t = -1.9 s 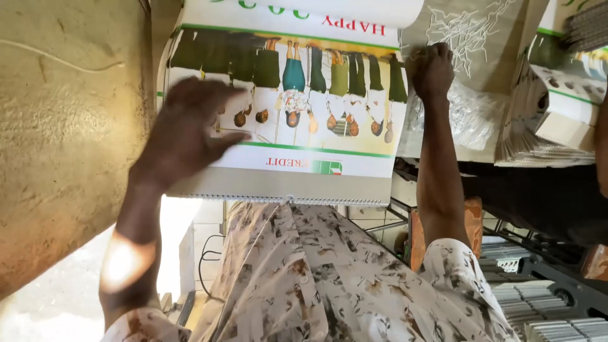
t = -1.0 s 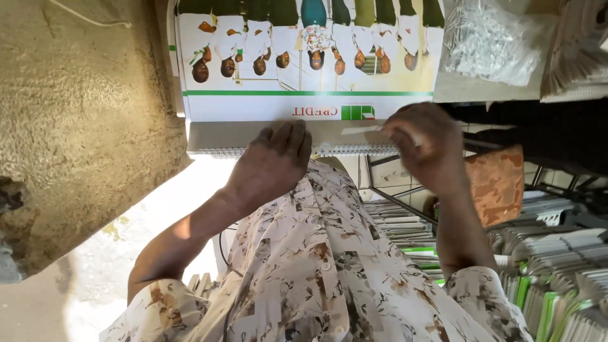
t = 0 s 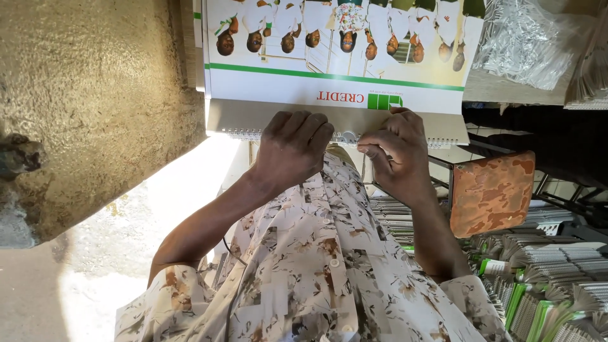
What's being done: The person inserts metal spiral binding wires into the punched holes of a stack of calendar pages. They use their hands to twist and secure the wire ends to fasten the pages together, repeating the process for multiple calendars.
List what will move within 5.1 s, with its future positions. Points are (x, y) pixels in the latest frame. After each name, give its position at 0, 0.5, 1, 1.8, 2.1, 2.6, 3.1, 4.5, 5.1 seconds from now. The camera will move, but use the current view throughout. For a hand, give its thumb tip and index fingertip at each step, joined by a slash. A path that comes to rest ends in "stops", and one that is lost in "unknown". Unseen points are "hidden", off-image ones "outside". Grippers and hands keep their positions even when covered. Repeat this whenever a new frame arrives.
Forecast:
spiral-bound calendar: (337, 65) (339, 63) (340, 64) (342, 51) (341, 49) (338, 55) (340, 55) outside outside
white wire hanger hook: (350, 136) (352, 135) (333, 135) (363, 126) (363, 124) (364, 128) (369, 130) hidden hidden
left hand: (314, 128)/(322, 134) (319, 126)/(322, 133) (314, 121)/(316, 130) (341, 121)/(356, 128) (332, 127)/(353, 126) (333, 129)/(350, 130) (353, 117)/(355, 128) (355, 106)/(364, 72) (324, 143)/(338, 120)
right hand: (360, 141)/(360, 144) (367, 136)/(365, 136) (339, 137)/(342, 136) (370, 123)/(368, 130) (372, 123)/(365, 132) (367, 125)/(368, 130) (365, 124)/(374, 129) outside (421, 111)/(422, 109)

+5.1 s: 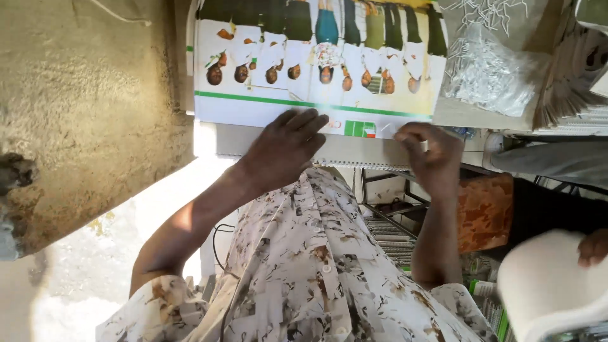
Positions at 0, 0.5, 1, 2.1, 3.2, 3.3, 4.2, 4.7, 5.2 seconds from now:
spiral-bound calendar: (318, 78) (315, 83) (320, 91) (320, 92) (320, 82) stops
white wire hanger hook: (388, 127) (351, 145) (337, 157) (336, 154) (344, 149) stops
left hand: (307, 162)/(320, 140) (299, 147)/(300, 160) (308, 143)/(307, 154) (313, 145)/(309, 150) (331, 144)/(333, 153) (333, 145)/(334, 153) (310, 150)/(332, 150) (315, 145)/(331, 150) (331, 134)/(332, 143)
right hand: (396, 134)/(397, 132) (367, 148)/(364, 151) (354, 159)/(351, 161) (350, 155)/(349, 158) (351, 146)/(349, 149) (352, 143)/(348, 148) (352, 144)/(338, 146) (345, 143)/(339, 144) (343, 143)/(350, 145)

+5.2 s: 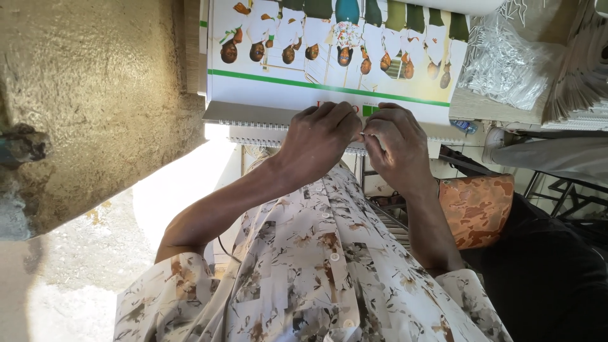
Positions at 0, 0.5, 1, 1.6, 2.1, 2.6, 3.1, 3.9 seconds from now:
spiral-bound calendar: (335, 68) (342, 57) outside outside stops
spiral-bound calendar: hidden hidden (349, 70) (349, 70) (336, 70) (332, 79) (331, 80) (337, 73)
white wire hanger hook: hidden hidden hidden hidden (371, 140) (357, 146) (341, 145) (355, 140)
left hand: (349, 119)/(349, 129) (333, 123)/(335, 128) outside/(463, 5) (309, 145)/(310, 139) (321, 137)/(319, 143) (311, 137)/(314, 146) (303, 132)/(307, 138) (338, 133)/(344, 144)
right hand: (360, 130)/(367, 132) (369, 132)/(384, 125) (471, 18)/(469, 4) outside (389, 133)/(384, 136) (372, 146)/(372, 148) (353, 149)/(353, 151) (361, 134)/(359, 138)

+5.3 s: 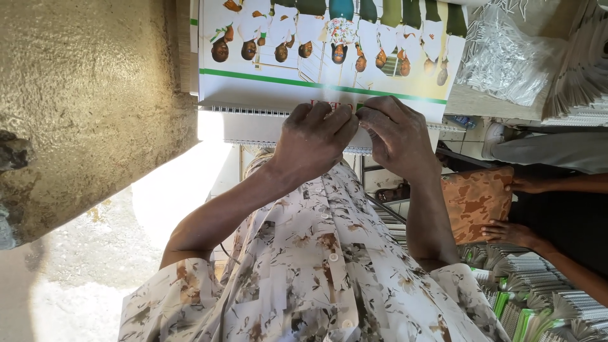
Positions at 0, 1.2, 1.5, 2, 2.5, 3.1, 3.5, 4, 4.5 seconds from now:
spiral-bound calendar: (328, 61) (330, 59) (332, 58) (332, 50) (357, 22) outside stops
white wire hanger hook: hidden hidden hidden hidden hidden hidden hidden (367, 117) (346, 143)
left hand: (329, 122)/(348, 121) (357, 114)/(351, 122) (360, 123)/(365, 115) (321, 110)/(324, 115) unknown
right hand: (367, 119)/(354, 124) (362, 122)/(371, 121) (361, 122)/(370, 125) (367, 120)/(375, 125) (486, 3)/(484, 4) outside outside (381, 117)/(375, 116) (370, 145)/(368, 144)

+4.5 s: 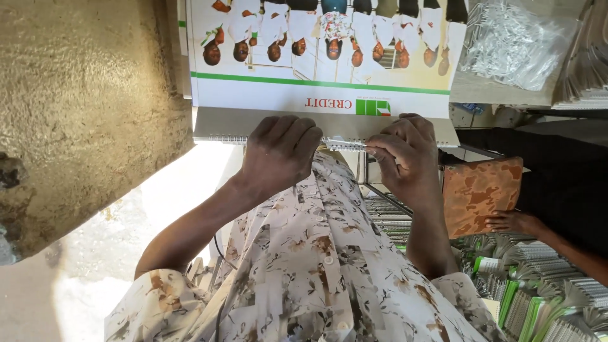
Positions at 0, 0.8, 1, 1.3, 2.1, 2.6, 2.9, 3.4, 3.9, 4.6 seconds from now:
spiral-bound calendar: (325, 68) (324, 71) (324, 70) (325, 67) (326, 57) (325, 64) (326, 64) (326, 59) outside outside
white wire hanger hook: (346, 143) (329, 141) (326, 138) (350, 139) (356, 116) (356, 128) (360, 131) (347, 125) hidden hidden
left hand: (308, 131)/(311, 138) (300, 129)/(302, 133) (302, 127)/(305, 132) (340, 134)/(340, 140) (324, 126)/(348, 119) (334, 116)/(340, 128) (362, 126)/(357, 126) (308, 115)/(318, 114) outside (312, 152)/(314, 131)
right hand: (370, 144)/(368, 143) (344, 141)/(341, 143) (337, 143)/(340, 138) (354, 136)/(356, 134) (366, 117)/(357, 120) (356, 120)/(359, 124) (358, 121)/(367, 124) (359, 120)/(369, 112) outside outside

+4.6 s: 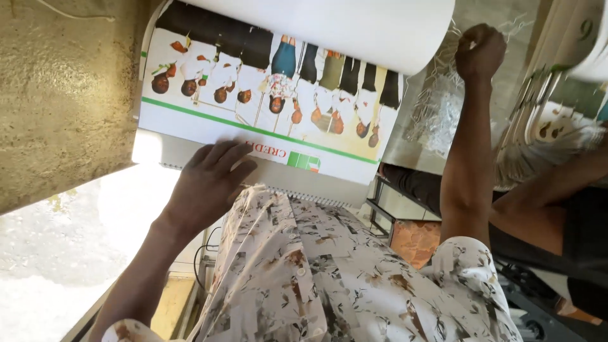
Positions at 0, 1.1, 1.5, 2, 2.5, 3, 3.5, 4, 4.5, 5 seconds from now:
spiral-bound calendar: (271, 106) (171, 165) (150, 166) (143, 166) (141, 161) (133, 164) (151, 149) (135, 146) (124, 148) (98, 142)
white wire hanger hook: hidden (273, 188) (269, 189) (273, 188) (250, 186) (272, 189) (273, 181) (275, 179) (276, 177) (273, 173)
left hand: (247, 188)/(251, 169) (243, 174)/(245, 181) (242, 174)/(244, 179) (243, 173)/(242, 179) (220, 165)/(222, 172) (251, 184)/(254, 188) (256, 172)/(264, 175) (260, 172)/(264, 177) (256, 167)/(265, 170) (253, 163)/(260, 167)
right hand: (470, 42)/(460, 41) (292, 196)/(291, 197) (291, 194)/(285, 196) (289, 195)/(286, 198) (266, 190)/(265, 192) (281, 184)/(279, 186) (267, 189)/(279, 178) (276, 174)/(276, 174) (276, 173)/(278, 174) (274, 168)/(275, 170)

